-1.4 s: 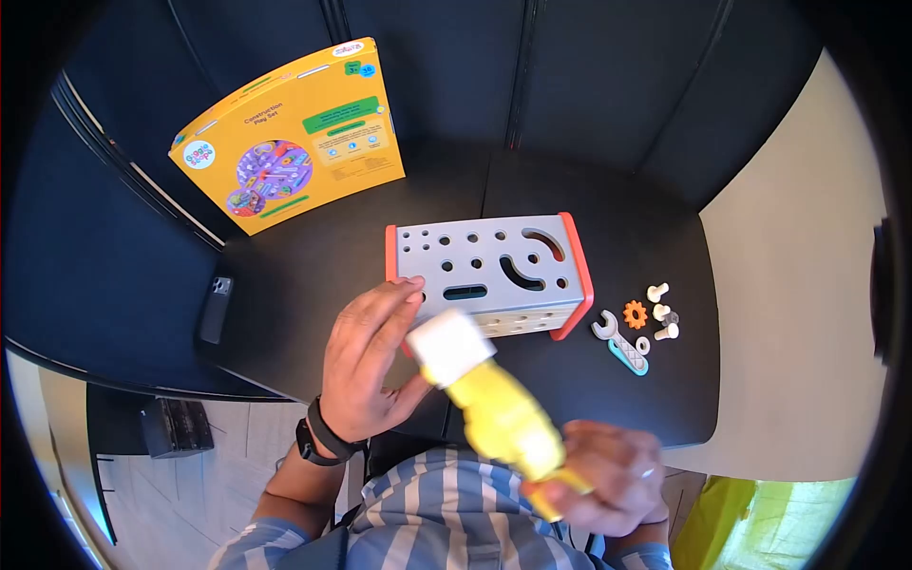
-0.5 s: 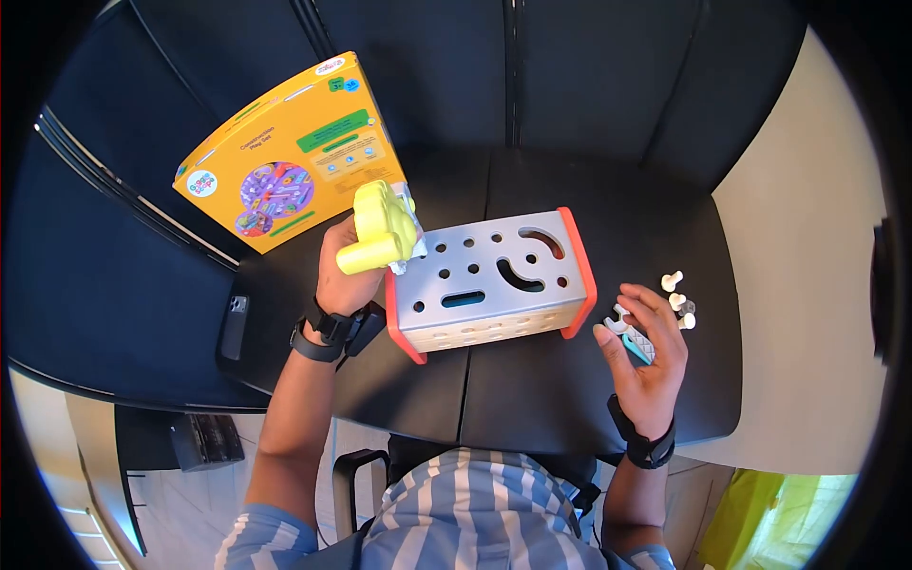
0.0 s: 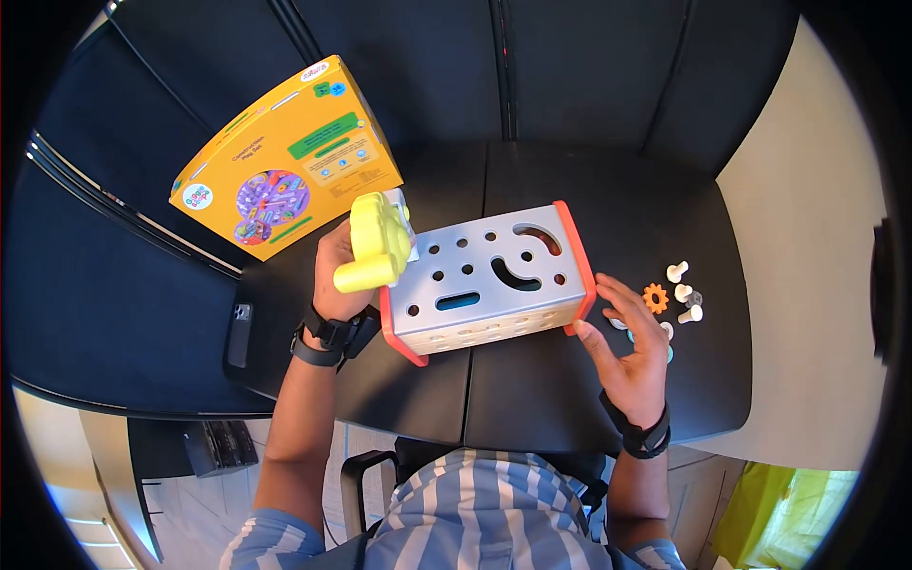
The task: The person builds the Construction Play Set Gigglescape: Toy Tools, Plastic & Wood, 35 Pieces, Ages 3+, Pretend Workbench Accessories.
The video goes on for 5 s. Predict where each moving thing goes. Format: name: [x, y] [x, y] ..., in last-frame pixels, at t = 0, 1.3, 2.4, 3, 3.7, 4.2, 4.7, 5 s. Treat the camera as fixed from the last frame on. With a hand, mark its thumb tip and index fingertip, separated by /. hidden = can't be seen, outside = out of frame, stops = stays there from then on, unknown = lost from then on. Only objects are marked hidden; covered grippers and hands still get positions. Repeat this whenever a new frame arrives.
yellow toy circular saw: [379, 241] [371, 267] [397, 306] [397, 306] [397, 306] [397, 306] [460, 287] [457, 288]
white toy bolt: [677, 271] [677, 271] [677, 271] [672, 272] [481, 447] [350, 335] [361, 321] [372, 308]
left hand: [413, 244]/[396, 219] [399, 263]/[391, 249] [339, 334]/[341, 303] [353, 364]/[358, 347] [465, 465]/[463, 437] [350, 351]/[342, 330] [364, 334]/[358, 314] [389, 327]/[381, 304]
right hand: [581, 328]/[602, 287] [574, 342]/[598, 298] [684, 273]/[695, 258] [675, 274]/[683, 262] [501, 461]/[497, 438] [560, 386]/[564, 369] [588, 278]/[602, 244] [586, 285]/[590, 254]

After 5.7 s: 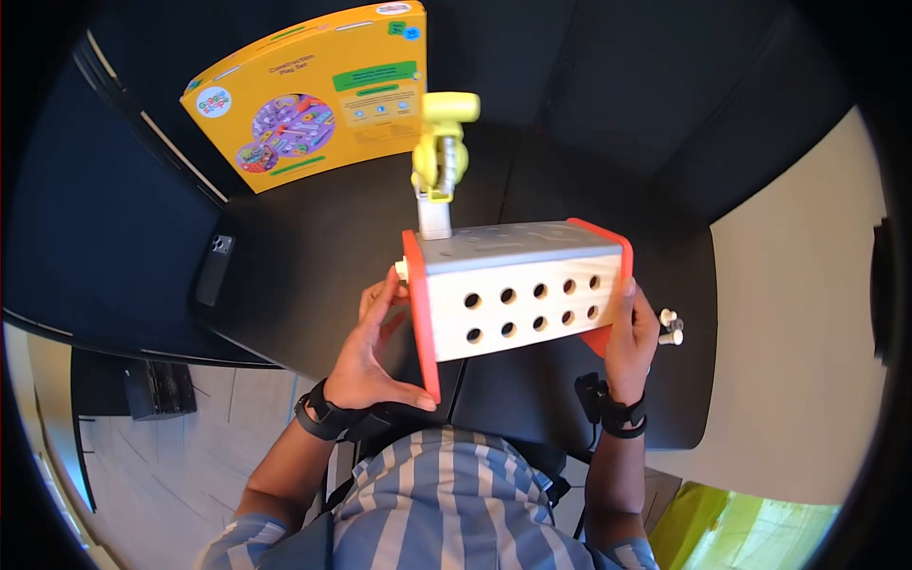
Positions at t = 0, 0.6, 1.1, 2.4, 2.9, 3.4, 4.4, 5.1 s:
yellow toy circular saw: [440, 160] [430, 191] [395, 198] stops
toy workbench with red ends: [517, 292] [488, 280] [461, 271] [477, 268] stops
white toy bolt: [402, 269] [419, 284] [431, 295] hidden hidden hidden hidden hidden
light gray toy nut: [648, 347] [648, 347] hidden [445, 299] hidden hidden hidden [426, 296]
left hand: [430, 410]/[397, 268] [427, 324]/[433, 307] [393, 308]/[410, 281] [403, 315]/[417, 298] [405, 315]/[424, 291] [406, 316]/[421, 292] [410, 314]/[426, 289] [415, 311]/[432, 288]
right hand: [628, 286]/[608, 280] [596, 226]/[587, 236] [621, 322]/[629, 308] [447, 301]/[443, 299] [427, 298]/[422, 294] [423, 296]/[416, 289] [424, 310]/[425, 281] [426, 310]/[435, 286]

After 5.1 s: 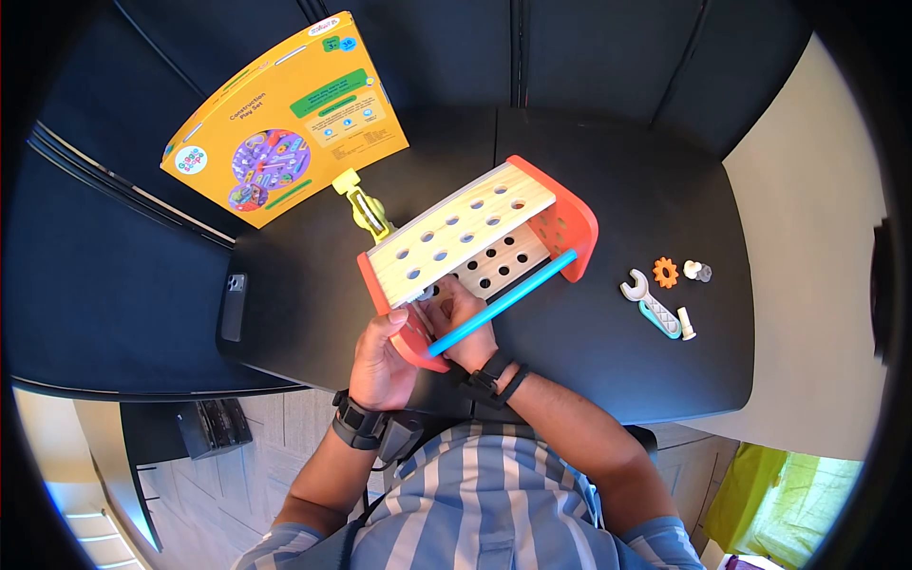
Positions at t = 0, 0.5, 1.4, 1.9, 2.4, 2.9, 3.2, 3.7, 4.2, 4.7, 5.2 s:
right hand: [429, 308]/[435, 282] [431, 303]/[434, 282] [433, 301]/[425, 280] [434, 306]/[436, 295] [431, 315]/[429, 299] [433, 315]/[422, 291] [431, 313]/[417, 279] [415, 319]/[417, 299] [419, 322]/[443, 310] [428, 328]/[419, 292] [439, 328]/[428, 309]

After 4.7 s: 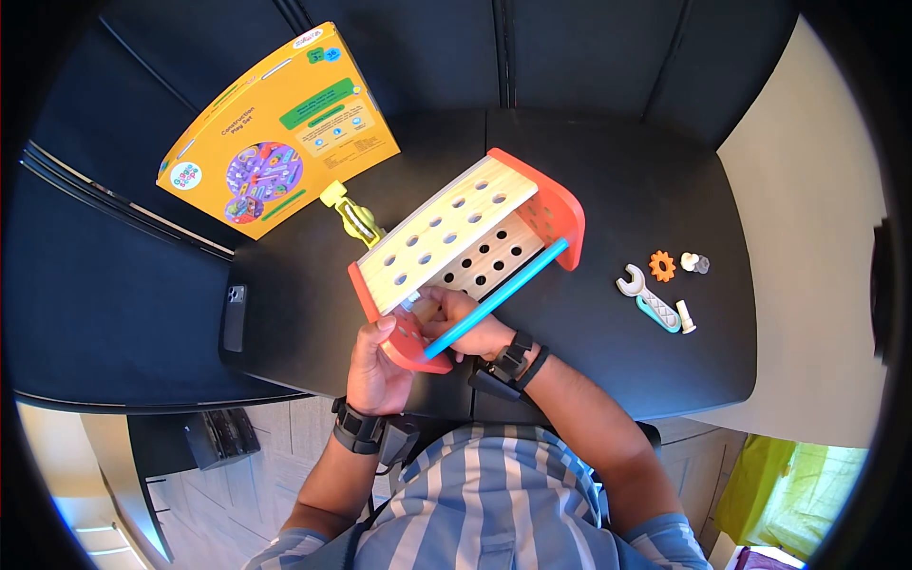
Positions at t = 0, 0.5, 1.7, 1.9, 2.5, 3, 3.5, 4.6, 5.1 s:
yellow toy circular saw: [353, 218] [354, 220] [341, 194] [342, 237] [363, 239] [363, 239] [363, 239] [372, 269] [372, 265]
toy workbench with red ends: [463, 255] [465, 253] [460, 235] [469, 239] [478, 246] [478, 246] [478, 246] [483, 250] [472, 249]
gray toy bolt: [701, 264] [701, 264] [701, 264] [701, 264] [701, 264] [701, 264] [701, 264] [555, 208] [507, 220]
left hand: [384, 319]/[417, 295] [391, 323]/[420, 297] [423, 339]/[380, 276] [411, 327]/[382, 278] [379, 318]/[365, 276] [360, 293]/[340, 251] [387, 308]/[363, 270] [424, 331]/[386, 283] [414, 319]/[374, 269]
right hand: [423, 331]/[413, 296] [434, 331]/[423, 312] [560, 255]/[567, 205] [541, 292]/[586, 193] outside/[782, 384] [606, 469]/[649, 335] [697, 297]/[706, 281] [560, 230]/[558, 194] [516, 244]/[517, 217]

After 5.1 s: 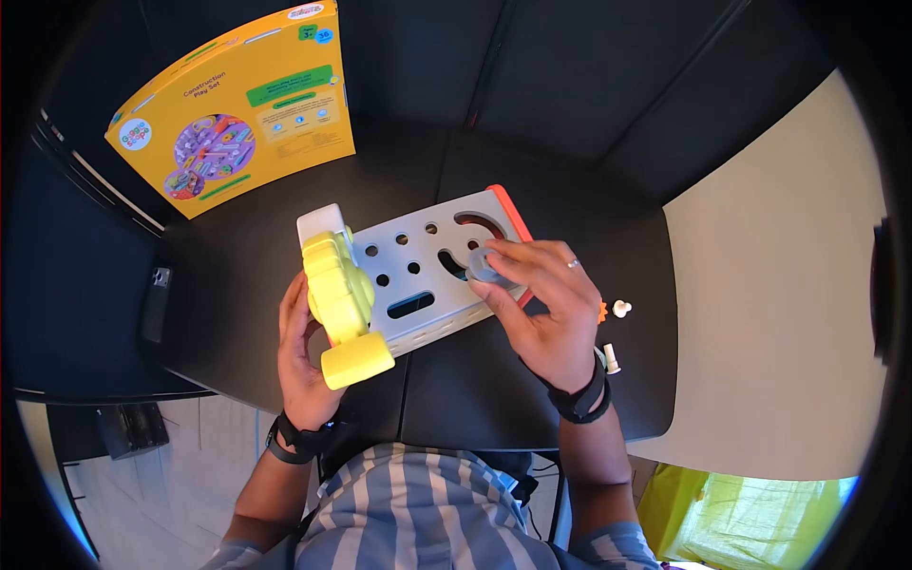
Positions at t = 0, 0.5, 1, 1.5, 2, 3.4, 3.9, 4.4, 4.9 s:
yellow toy circular saw: [338, 292] [328, 293] [324, 288] [320, 286] [313, 286] [306, 284] [328, 284] stops
toy workbench with red ends: [425, 276] [435, 277] [442, 279] stops
white toy bolt: [610, 359] [610, 359] [610, 359] [610, 359] [610, 359] [614, 313] [598, 308] [462, 400] [435, 379]
gray toy bolt: [483, 265] [485, 326] [480, 320] [480, 318] [469, 314] [468, 313] [476, 314] stops
orange toy gear: [601, 311] [601, 311] [601, 311] [601, 311] [601, 311] [601, 311] [590, 304] [448, 397] [442, 386]
left hand: [360, 343]/[321, 283] [366, 352]/[329, 299] [365, 347]/[330, 294] [360, 346]/[331, 295] [358, 344]/[328, 291] [355, 346]/[326, 303] [364, 355]/[330, 299] [440, 418]/[437, 386] [429, 403]/[435, 373]
right hand: [483, 287]/[491, 262] [475, 340]/[497, 323] [474, 336]/[495, 329] [475, 332]/[493, 317] [481, 349]/[512, 325] [615, 319]/[616, 307] [586, 313]/[594, 293] [458, 423]/[461, 371] [445, 409]/[447, 359]

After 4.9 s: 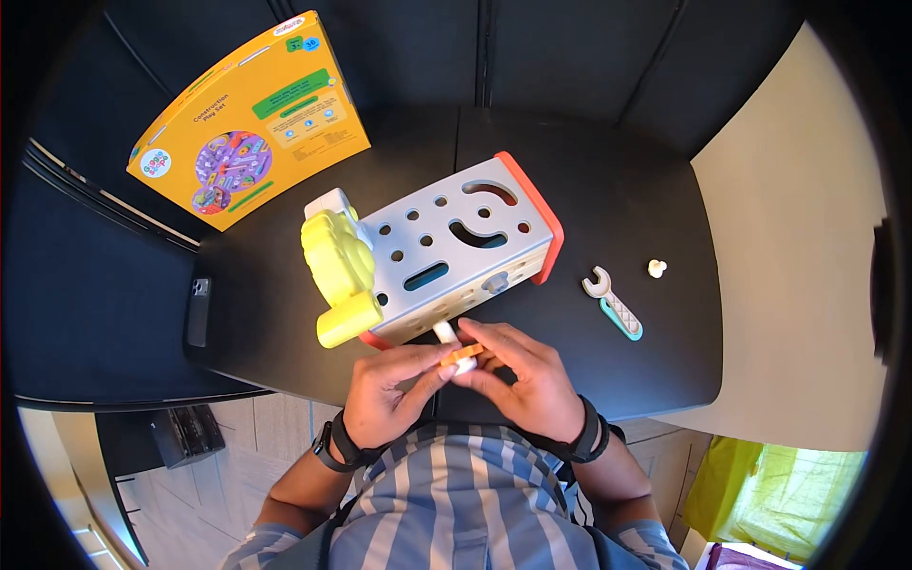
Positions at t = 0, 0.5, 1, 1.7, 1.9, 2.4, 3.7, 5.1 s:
yellow toy circular saw: [339, 264] [339, 264] [339, 265] [339, 266] [339, 266] [348, 276] [321, 288] [366, 300]
white toy bolt: [453, 348] [456, 340] [447, 325] [443, 313] [442, 312] [441, 315] [454, 327] [450, 346]
gray toy bolt: [496, 284] [496, 284] [494, 282] hidden hidden hidden [498, 283] [502, 314]
orange toy gear: [460, 355] [450, 336] [445, 318] [434, 304] [433, 303] [434, 305] [449, 318] [445, 336]
white toy thumb screw: [657, 268] [657, 268] [657, 268] [657, 268] [657, 268] [657, 268] [657, 268] [534, 247]
left hand: [449, 374]/[453, 342] [451, 377]/[429, 312] [468, 364]/[426, 281] [457, 353]/[407, 271] [457, 354]/[404, 283] [458, 363]/[418, 305] [389, 369]/[354, 352] [383, 343]/[344, 254]
right hand: [464, 378]/[462, 326] [462, 351]/[450, 323] [454, 334]/[456, 301] [454, 318]/[423, 258] [450, 321]/[418, 250] [446, 323]/[425, 287] [655, 284]/[670, 261] [554, 266]/[536, 247]

